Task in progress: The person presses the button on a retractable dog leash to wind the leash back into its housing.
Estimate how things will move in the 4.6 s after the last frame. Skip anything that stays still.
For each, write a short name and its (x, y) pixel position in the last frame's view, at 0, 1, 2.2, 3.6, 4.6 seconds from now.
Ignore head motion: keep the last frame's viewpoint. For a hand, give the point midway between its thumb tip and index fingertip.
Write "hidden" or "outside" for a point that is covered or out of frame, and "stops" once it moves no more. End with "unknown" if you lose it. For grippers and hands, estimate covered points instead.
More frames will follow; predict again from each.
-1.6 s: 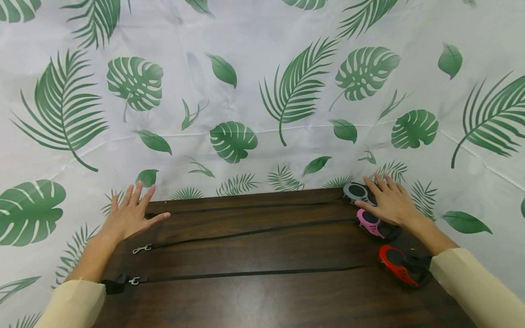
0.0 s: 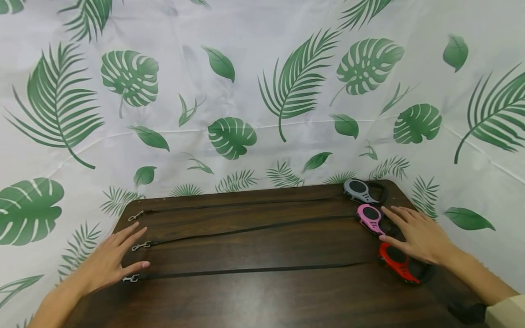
red retractable dog leash: (400, 264) (400, 264) (400, 264) (400, 260) (399, 248)
left hand: (152, 245) (153, 278) (145, 279) (145, 280) (149, 269)
right hand: (384, 223) (395, 252) (401, 268) (403, 265) (406, 248)

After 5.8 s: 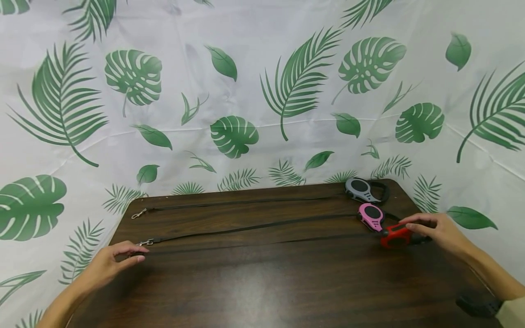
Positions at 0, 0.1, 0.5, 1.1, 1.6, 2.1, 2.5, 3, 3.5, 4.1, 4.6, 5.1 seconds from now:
red retractable dog leash: (399, 236) (399, 234) (401, 231) (402, 230) (400, 226) (402, 227) (399, 226) (396, 228) (391, 229) (383, 229) (376, 231) (368, 231)
left hand: (148, 255) (148, 253) (146, 251) (144, 249) (142, 247) (144, 246) (143, 246) (146, 245) (150, 245) (152, 244) (156, 244) (158, 243)
right hand: (407, 222) (407, 220) (407, 214) (409, 213) (409, 213) (411, 210) (407, 213) (402, 214) (398, 213) (391, 216) (384, 217) (377, 218)

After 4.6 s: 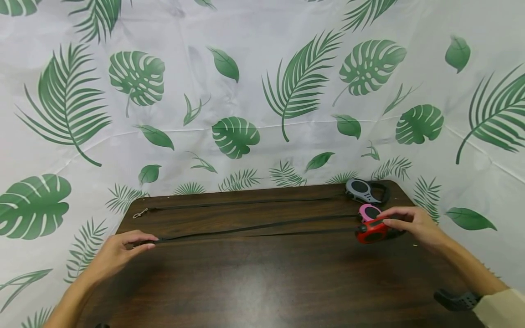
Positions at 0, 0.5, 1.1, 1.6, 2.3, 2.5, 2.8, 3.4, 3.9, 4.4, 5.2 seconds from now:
red retractable dog leash: (376, 231) (368, 231) (362, 229) (353, 230) (347, 232) (343, 233) (339, 234) (332, 234) (327, 236) (321, 237) (312, 240)
left hand: (158, 243) (160, 242) (166, 241) (169, 241) (175, 242) (176, 241) (179, 241) (186, 241) (192, 239) (201, 240) (211, 241)
right hand: (383, 217) (377, 219) (371, 217) (362, 219) (355, 220) (353, 221) (348, 221) (342, 222) (337, 224) (330, 226) (322, 230)

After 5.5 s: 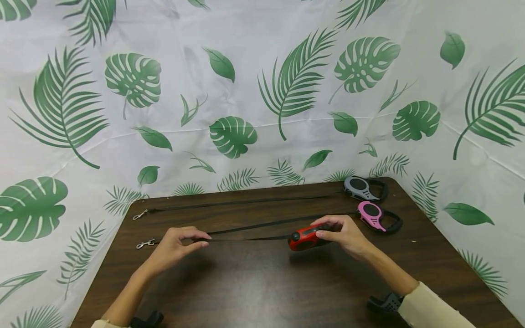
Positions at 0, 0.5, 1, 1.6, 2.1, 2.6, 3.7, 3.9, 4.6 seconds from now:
red retractable dog leash: (308, 238) (302, 239) (297, 240) (291, 240) (287, 242) (283, 244) (275, 247) stops
left hand: (211, 242) (215, 244) (220, 245) (228, 246) (234, 247) (240, 249) (254, 251) stops
right hand: (317, 229) (311, 230) (306, 230) (301, 229) (297, 231) (292, 233) (284, 238) stops

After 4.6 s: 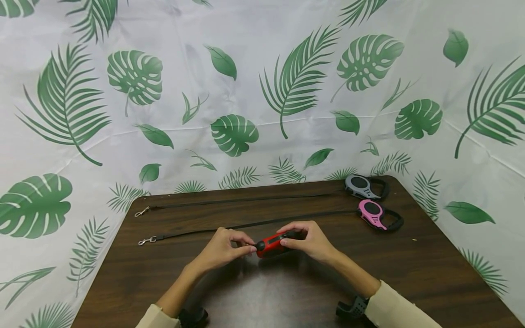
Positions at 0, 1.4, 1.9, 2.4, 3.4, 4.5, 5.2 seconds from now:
red retractable dog leash: (275, 245) (271, 253) (268, 256) (267, 257) (267, 259) stops
left hand: (258, 249) (265, 250) (262, 253) (261, 253) (262, 258) (260, 257) (237, 248)
right hand: (283, 237) (278, 240) (275, 244) (274, 242) (274, 246) (275, 248) (294, 240)

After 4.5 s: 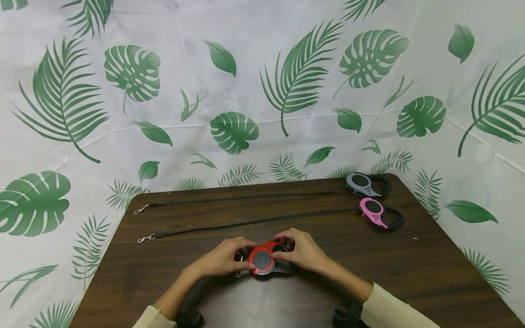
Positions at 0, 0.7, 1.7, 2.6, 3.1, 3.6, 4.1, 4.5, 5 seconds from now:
left hand: (259, 256) (237, 247) (197, 238) (172, 238) (168, 238) stops
right hand: (275, 246) (294, 238) (331, 227) (368, 219) (377, 220) stops

